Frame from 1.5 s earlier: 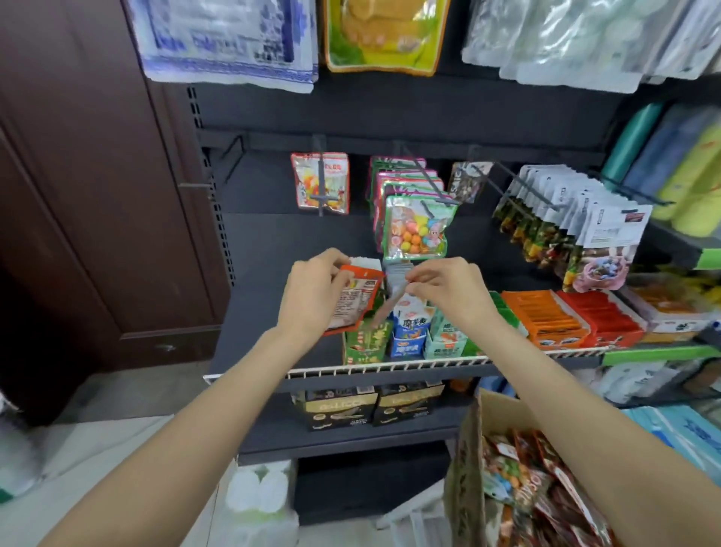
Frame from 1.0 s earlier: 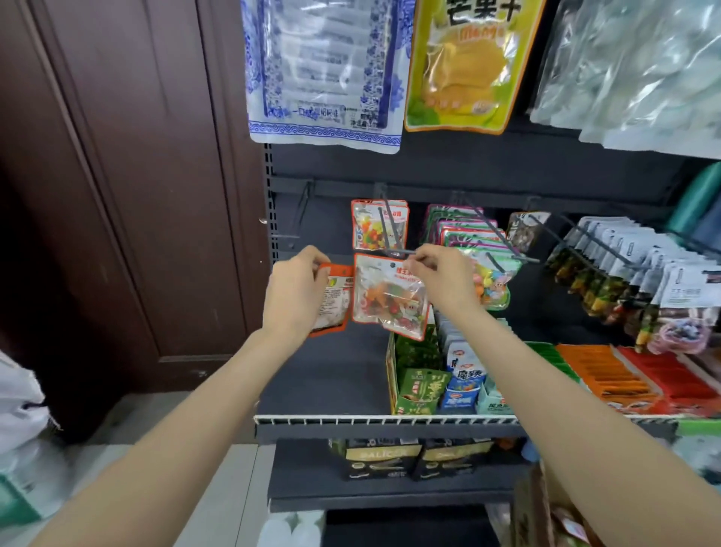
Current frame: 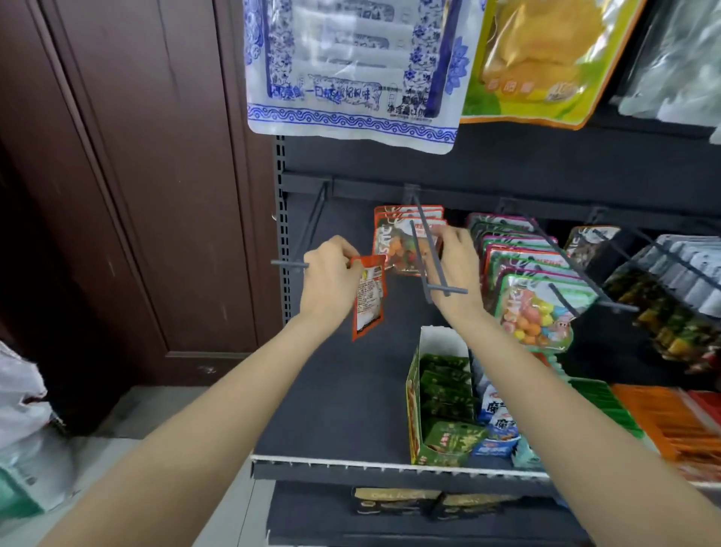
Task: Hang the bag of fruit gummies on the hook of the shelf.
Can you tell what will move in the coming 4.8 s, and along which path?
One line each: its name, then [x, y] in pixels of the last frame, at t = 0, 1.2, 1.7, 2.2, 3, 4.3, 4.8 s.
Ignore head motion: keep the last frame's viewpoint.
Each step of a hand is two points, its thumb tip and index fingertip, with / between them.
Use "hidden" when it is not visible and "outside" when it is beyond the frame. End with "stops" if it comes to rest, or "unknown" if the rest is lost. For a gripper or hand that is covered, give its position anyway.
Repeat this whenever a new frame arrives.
orange-edged fruit gummy bag: [406, 246] [395, 257] hidden hidden hidden hidden hidden
orange-edged fruit gummy bag: [368, 295] [427, 336] [413, 260] [409, 242] stops
orange-edged fruit gummy bag: hidden hidden hidden hidden hidden outside [479, 536]
green-edged candy ball bag: hidden hidden hidden hidden hidden outside [428, 493]
left hand: [347, 259]/[355, 260] [409, 339]/[400, 283] [395, 268]/[391, 222] [392, 258]/[393, 236] outside outside/[641, 529] [460, 434]/[468, 437]
right hand: [436, 247]/[427, 238] [448, 341]/[454, 295] unknown

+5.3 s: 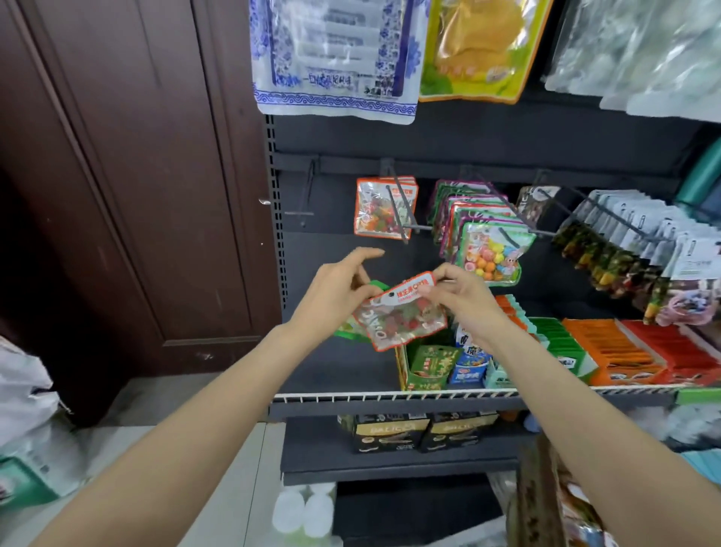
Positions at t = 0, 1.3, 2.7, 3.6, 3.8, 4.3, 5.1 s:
orange-edged fruit gummy bag: [401, 312] [386, 214] stops
green-edged candy ball bag: [356, 319] [362, 272] [516, 295] [497, 258] stops
left hand: [378, 288]/[386, 260] [354, 235]/[352, 237] [513, 298]/[506, 246] [482, 274]/[479, 224] [475, 269]/[476, 220] [530, 304]/[526, 286] [653, 516]/[642, 525]
right hand: [418, 289]/[424, 290] [417, 204]/[416, 206] [535, 273]/[536, 254] [513, 273]/[513, 235] [510, 267]/[507, 235] [548, 306]/[542, 288] [663, 534]/[653, 519]

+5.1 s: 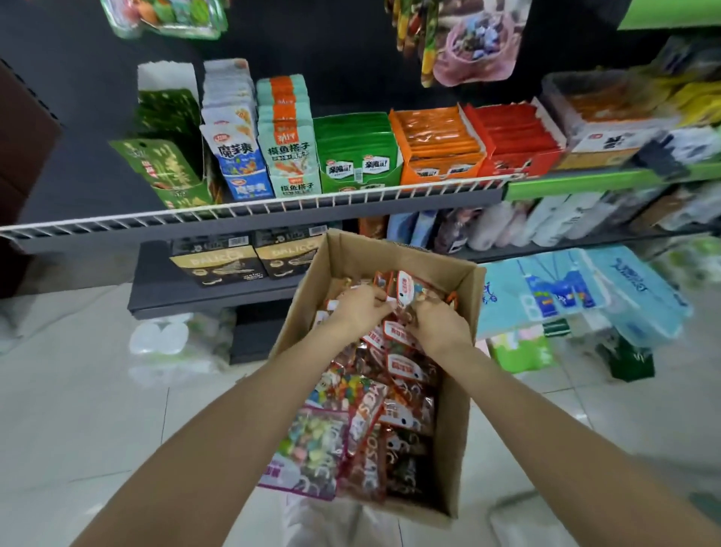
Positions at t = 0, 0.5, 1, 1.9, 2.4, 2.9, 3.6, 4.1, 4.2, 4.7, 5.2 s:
orange-edged mixed fruit gummy bag: hidden [431, 289] [311, 198] outside outside outside outside outside stops
orange-edged fruit gummy bag: [400, 293] [390, 295] [287, 221] outside outside outside outside outside outside outside [6, 22]
left hand: [395, 302]/[389, 311] [368, 268]/[373, 273] [270, 159]/[278, 143] outside outside outside outside outside outside outside outside
right hand: [411, 317]/[414, 307] [438, 278]/[451, 294] [320, 172]/[323, 179] outside outside outside outside outside outside outside outside

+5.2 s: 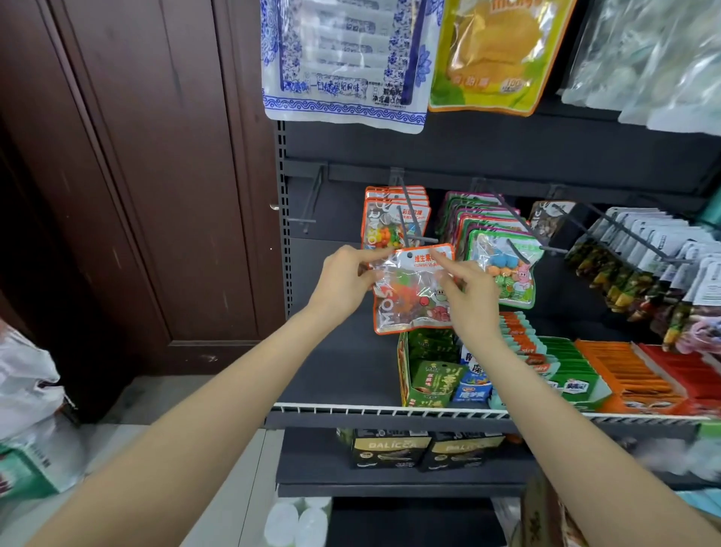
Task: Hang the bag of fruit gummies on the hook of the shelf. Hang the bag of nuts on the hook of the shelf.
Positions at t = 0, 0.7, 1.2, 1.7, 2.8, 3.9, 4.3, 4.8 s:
orange-edged fruit gummy bag: [412, 290] [398, 229] stops
orange-edged jelly bean bag: hidden hidden hidden hidden outside [410, 293] [407, 285] [409, 281]
brown-edged bag of nuts: hidden hidden hidden hidden [631, 541] [355, 280] [349, 281] [358, 282]
left hand: [379, 269]/[391, 245] [377, 235]/[383, 193] [440, 332]/[450, 321] outside [639, 493]/[637, 488] [346, 243]/[360, 232] [334, 249]/[352, 226] [337, 249]/[355, 236]
right hand: [442, 270]/[435, 243] [401, 227]/[417, 203] [480, 337]/[474, 320] outside outside/[714, 527] [435, 249]/[430, 253] stops

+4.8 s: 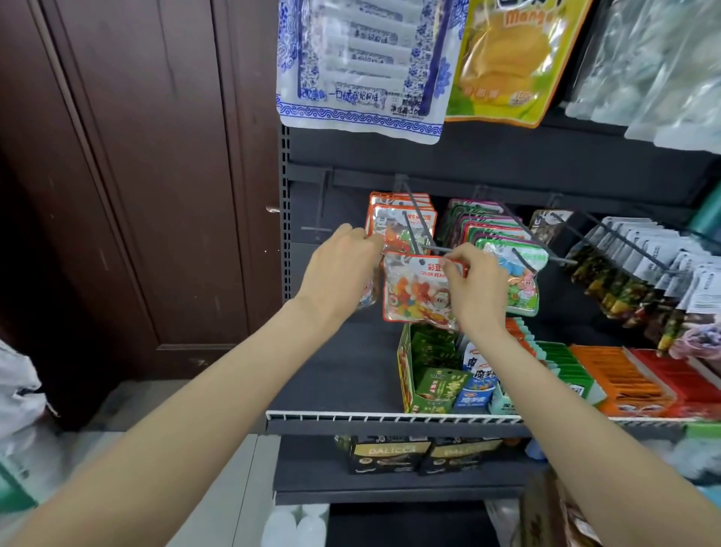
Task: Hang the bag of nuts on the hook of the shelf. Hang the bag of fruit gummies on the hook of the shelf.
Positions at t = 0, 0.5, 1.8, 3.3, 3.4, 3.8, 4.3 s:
orange-edged jelly bean bag: [419, 290] [401, 243] stops
brown-edged bag of nuts: [370, 291] [373, 282] [629, 315] [552, 232] stops
left hand: [351, 258]/[369, 245] [358, 258]/[376, 240] [637, 309]/[624, 269] [558, 254]/[544, 222] [568, 270]/[555, 245] [642, 454]/[637, 443] outside
right hand: [446, 255]/[444, 260] [434, 220]/[433, 219] [675, 307]/[668, 283] unknown

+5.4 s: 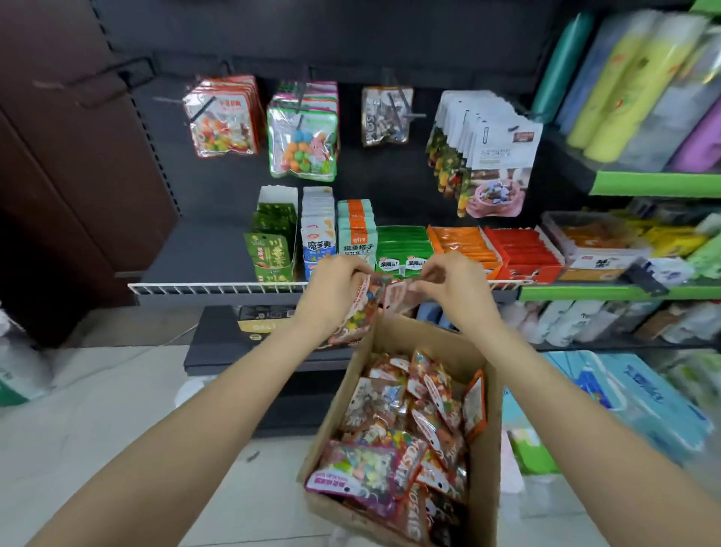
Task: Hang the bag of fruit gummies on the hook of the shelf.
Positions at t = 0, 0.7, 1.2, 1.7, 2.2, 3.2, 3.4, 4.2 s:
orange-edged fruit gummy bag: [401, 297] [207, 155] [181, 149] [199, 120] [158, 93] [158, 93] hidden hidden
orange-edged multicolored candy bag: [356, 309] [144, 157] [121, 146] [124, 148] [144, 174] [183, 148] [195, 129] [193, 116]
left hand: [357, 269]/[369, 268] [133, 127]/[156, 129] [111, 112]/[128, 106] [114, 112]/[138, 111] [163, 132]/[170, 132] [161, 128]/[170, 108] [184, 134]/[185, 97] [267, 219]/[277, 219]
right hand: [409, 286]/[419, 281] [240, 141]/[221, 120] [210, 136]/[198, 113] [217, 131]/[223, 115] [172, 152]/[175, 154] [212, 135]/[212, 113] [214, 135]/[221, 107] [292, 227]/[287, 223]

